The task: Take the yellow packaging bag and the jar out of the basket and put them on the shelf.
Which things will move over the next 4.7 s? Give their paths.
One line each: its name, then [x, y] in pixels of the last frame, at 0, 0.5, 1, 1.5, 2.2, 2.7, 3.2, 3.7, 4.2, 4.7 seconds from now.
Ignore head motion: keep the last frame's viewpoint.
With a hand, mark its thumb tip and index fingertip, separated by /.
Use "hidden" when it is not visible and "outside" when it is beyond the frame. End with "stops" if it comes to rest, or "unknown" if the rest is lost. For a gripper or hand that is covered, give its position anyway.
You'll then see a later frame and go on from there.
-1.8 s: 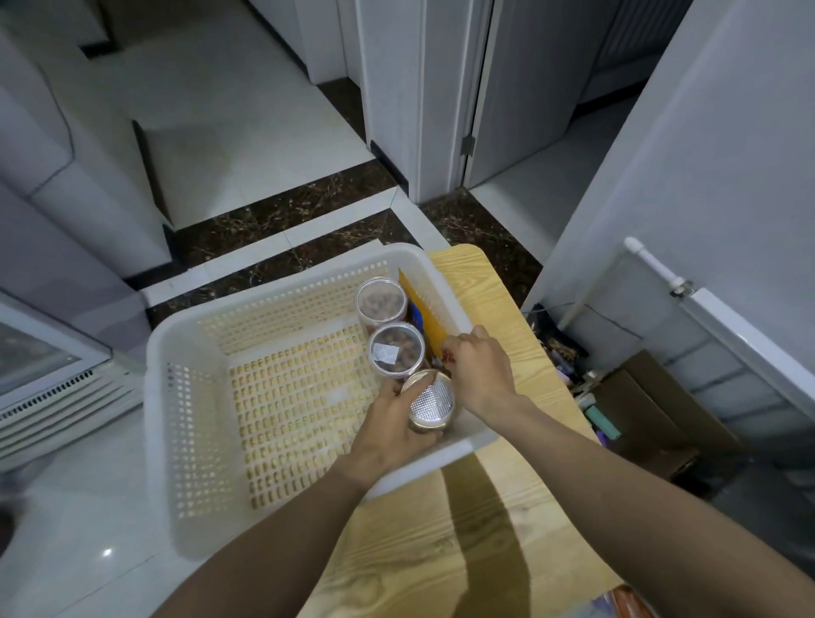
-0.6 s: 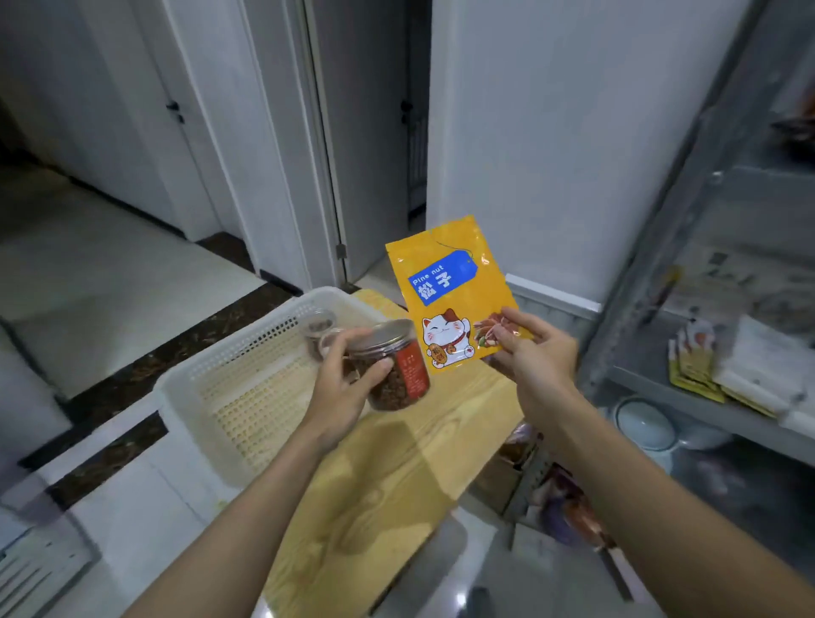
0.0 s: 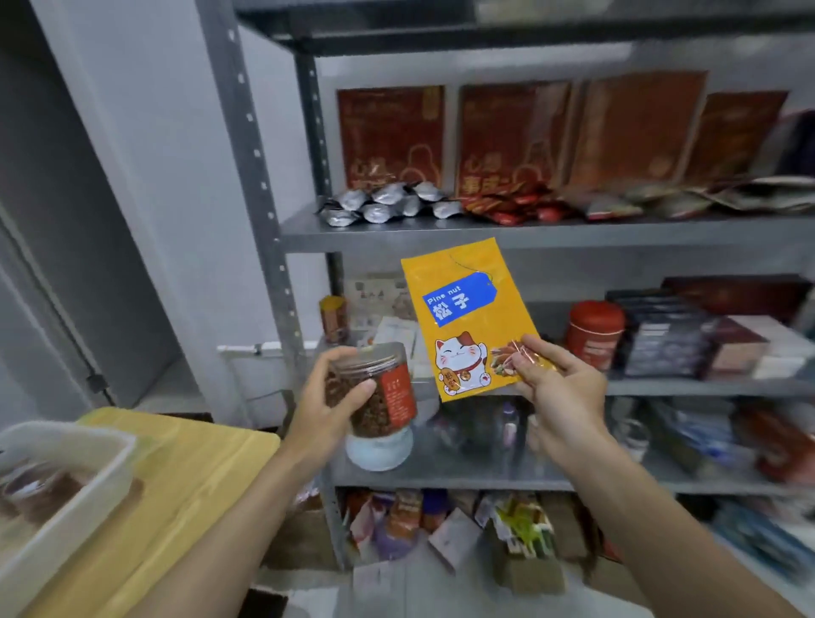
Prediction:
yellow pine nut bag: [469, 319] outside outside outside outside stops
nut jar with red label: [376, 390] [686, 329] [798, 203] outside outside outside outside [796, 170] [798, 170] hidden
left hand: [376, 383]/[364, 354] [713, 314]/[689, 289] outside/[809, 165] outside outside outside outside [806, 149]/[799, 139] [805, 154]/[796, 144] outside/[791, 126]
right hand: [511, 358]/[519, 338] outside outside outside outside outside outside [795, 169]/outside [799, 173]/outside outside

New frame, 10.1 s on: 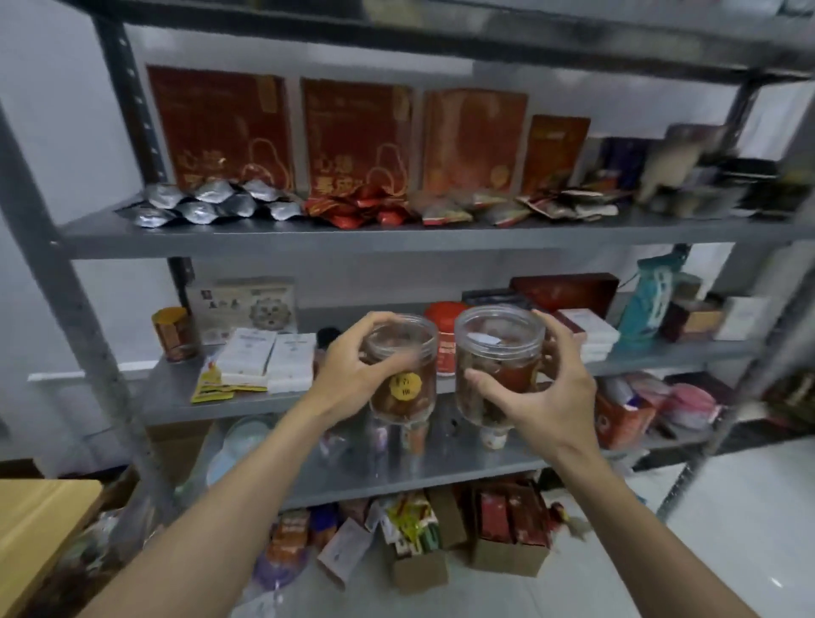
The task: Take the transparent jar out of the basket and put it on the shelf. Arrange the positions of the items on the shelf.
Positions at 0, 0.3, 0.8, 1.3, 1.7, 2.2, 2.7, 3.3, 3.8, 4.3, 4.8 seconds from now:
clear jar with round yellow label: [401, 370] [548, 280] [664, 169] [659, 166] [646, 173] [633, 174] [632, 172] [639, 172] [639, 172] hidden hidden
clear jar with white lid sticker: [498, 366] [631, 302] [720, 204] [702, 190] [678, 191] [662, 191] [659, 189] [669, 184] [669, 184] hidden hidden
left hand: [415, 352]/[408, 324] [564, 261]/[552, 241] [680, 143]/[667, 136] [673, 149]/[658, 143] [659, 162]/[647, 158] [640, 166]/[636, 163] [636, 170]/[633, 161] [625, 162]/[613, 157] [548, 168]/[532, 147] [364, 185]/[335, 160] [208, 155]/[185, 139]
right hand: [471, 375]/[526, 311] [609, 306]/[662, 259] [702, 202]/[752, 166] [689, 190]/[718, 162] [665, 190]/[693, 166] [647, 191]/[676, 169] [644, 190]/[673, 169] [653, 181]/[690, 156] [580, 178]/[581, 148] [396, 187]/[401, 146] [277, 146]/[304, 124]

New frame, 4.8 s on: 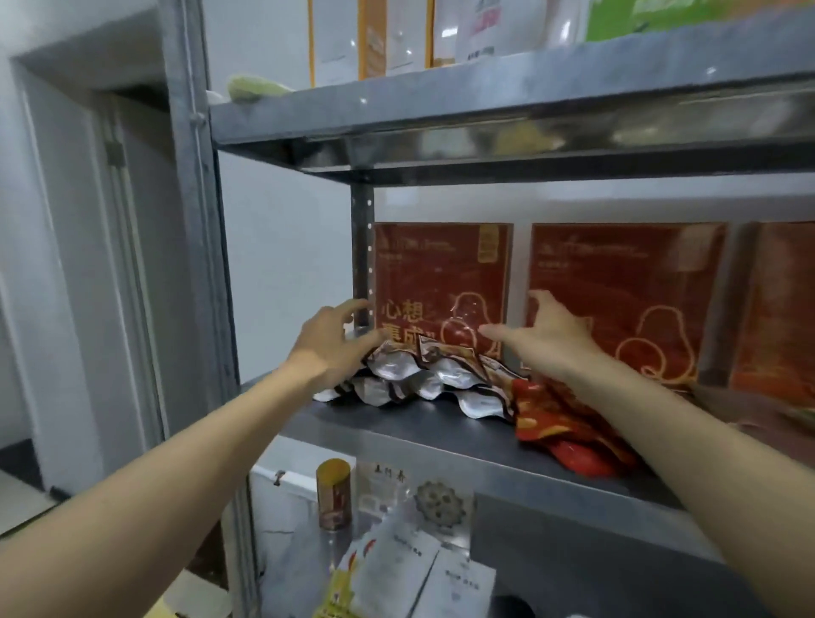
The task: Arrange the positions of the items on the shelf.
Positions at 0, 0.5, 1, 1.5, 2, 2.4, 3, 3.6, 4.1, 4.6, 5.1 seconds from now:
dark red gift box: [621, 306] [621, 306] [621, 306] [621, 306] [621, 306] [609, 304] [600, 302] stops
orange cashew gift box: [779, 312] [779, 312] [779, 312] [779, 312] [779, 312] [779, 312] [779, 312] [779, 312] [799, 319] outside [788, 324]
left hand: [389, 329]/[374, 305] [392, 297]/[370, 277] [393, 296]/[389, 276] [388, 293]/[375, 266] [500, 298]/[487, 265] [551, 245]/[547, 217] [539, 235]/[542, 218] [583, 230]/[579, 198] [749, 247]/[741, 208] [764, 255]/[768, 214] [746, 258]/[750, 220]
right hand: [479, 323]/[524, 288] [451, 302]/[473, 301] [454, 310]/[470, 304] [474, 300]/[518, 292] [616, 308]/[643, 313] [653, 313]/[683, 315] [639, 318]/[675, 303] [709, 293]/[762, 274] unknown

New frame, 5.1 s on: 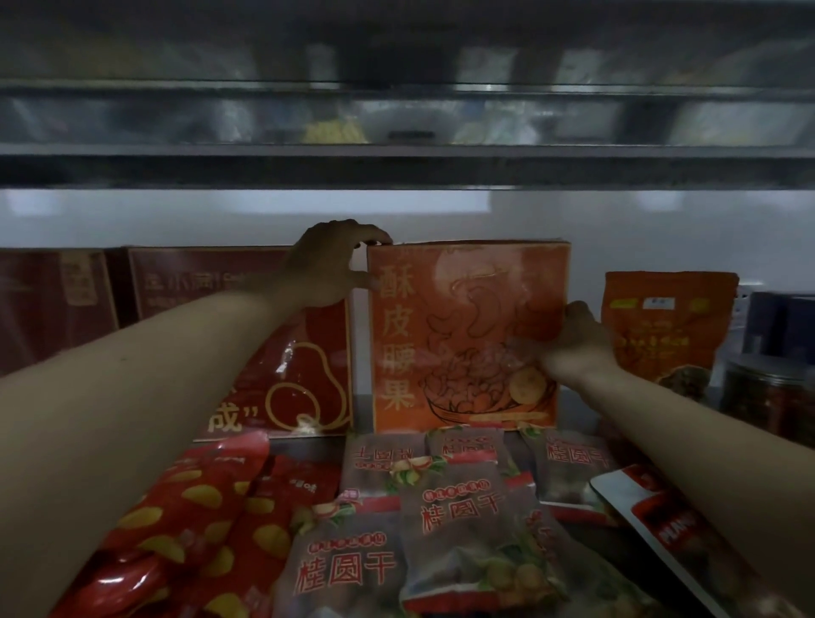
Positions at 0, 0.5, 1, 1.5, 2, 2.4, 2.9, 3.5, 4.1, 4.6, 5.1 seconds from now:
left hand: [384, 284]/[390, 240] [383, 278]/[383, 227] [245, 283]/[250, 235] outside outside outside outside outside outside outside outside
right hand: [503, 336]/[551, 320] [504, 327]/[567, 301] [388, 318]/[429, 277] outside outside outside outside outside outside outside outside

